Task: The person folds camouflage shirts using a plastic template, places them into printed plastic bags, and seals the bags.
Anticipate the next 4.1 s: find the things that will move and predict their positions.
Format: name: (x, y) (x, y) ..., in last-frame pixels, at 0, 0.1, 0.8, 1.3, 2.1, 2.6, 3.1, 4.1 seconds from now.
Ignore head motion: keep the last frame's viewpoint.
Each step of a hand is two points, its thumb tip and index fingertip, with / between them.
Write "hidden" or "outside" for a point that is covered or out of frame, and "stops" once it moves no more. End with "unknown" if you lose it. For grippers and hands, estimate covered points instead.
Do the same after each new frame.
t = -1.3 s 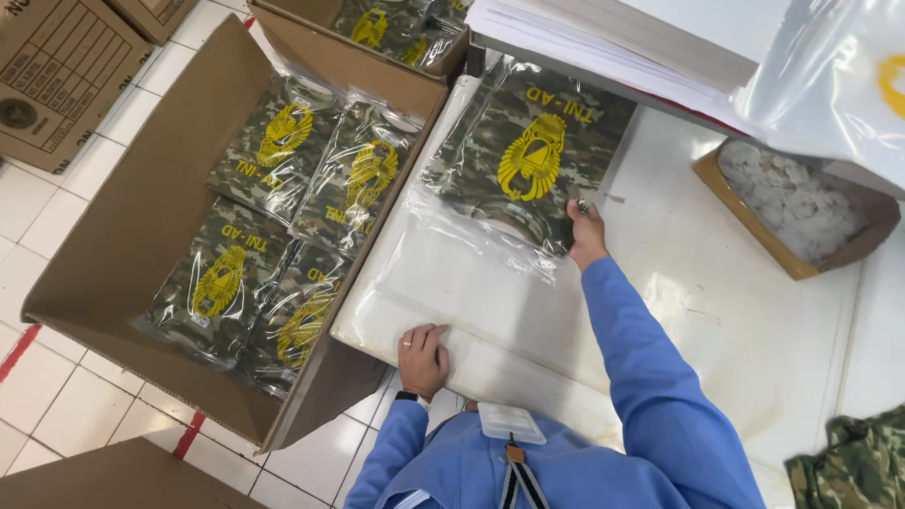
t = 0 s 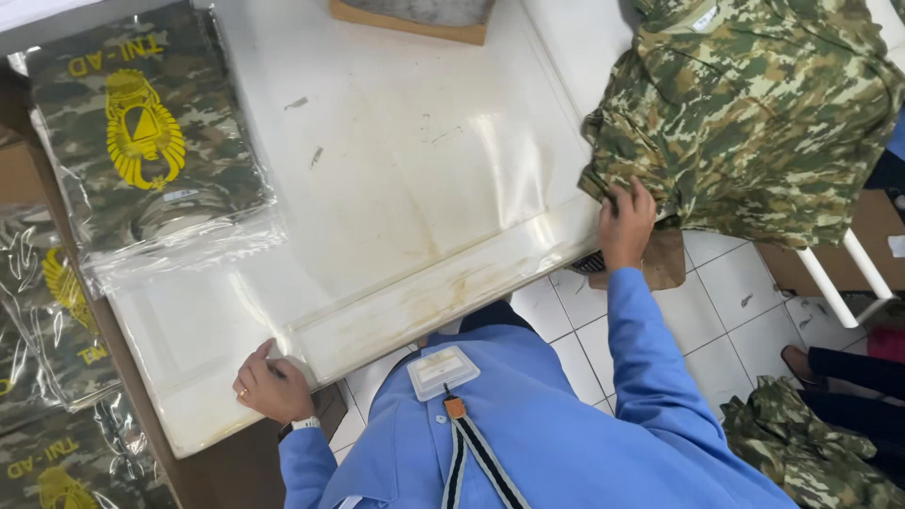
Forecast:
loose camouflage shirt: (742, 124) (755, 123) outside outside (744, 151) (662, 109) (635, 196) (467, 223)
left hand: (269, 370)/(269, 344) (271, 366)/(272, 340) (761, 120)/(705, 131) (817, 156)/(747, 136) (535, 214)/(514, 207) outside/(437, 32) (351, 96)/(381, 58) (311, 387)/(298, 381)
right hand: (608, 201)/(611, 191) (599, 197)/(618, 177) (677, 216)/(672, 202) (820, 139)/(815, 129) (681, 99)/(669, 102) (804, 19)/outside (688, 262)/(653, 217) (583, 213)/(583, 190)

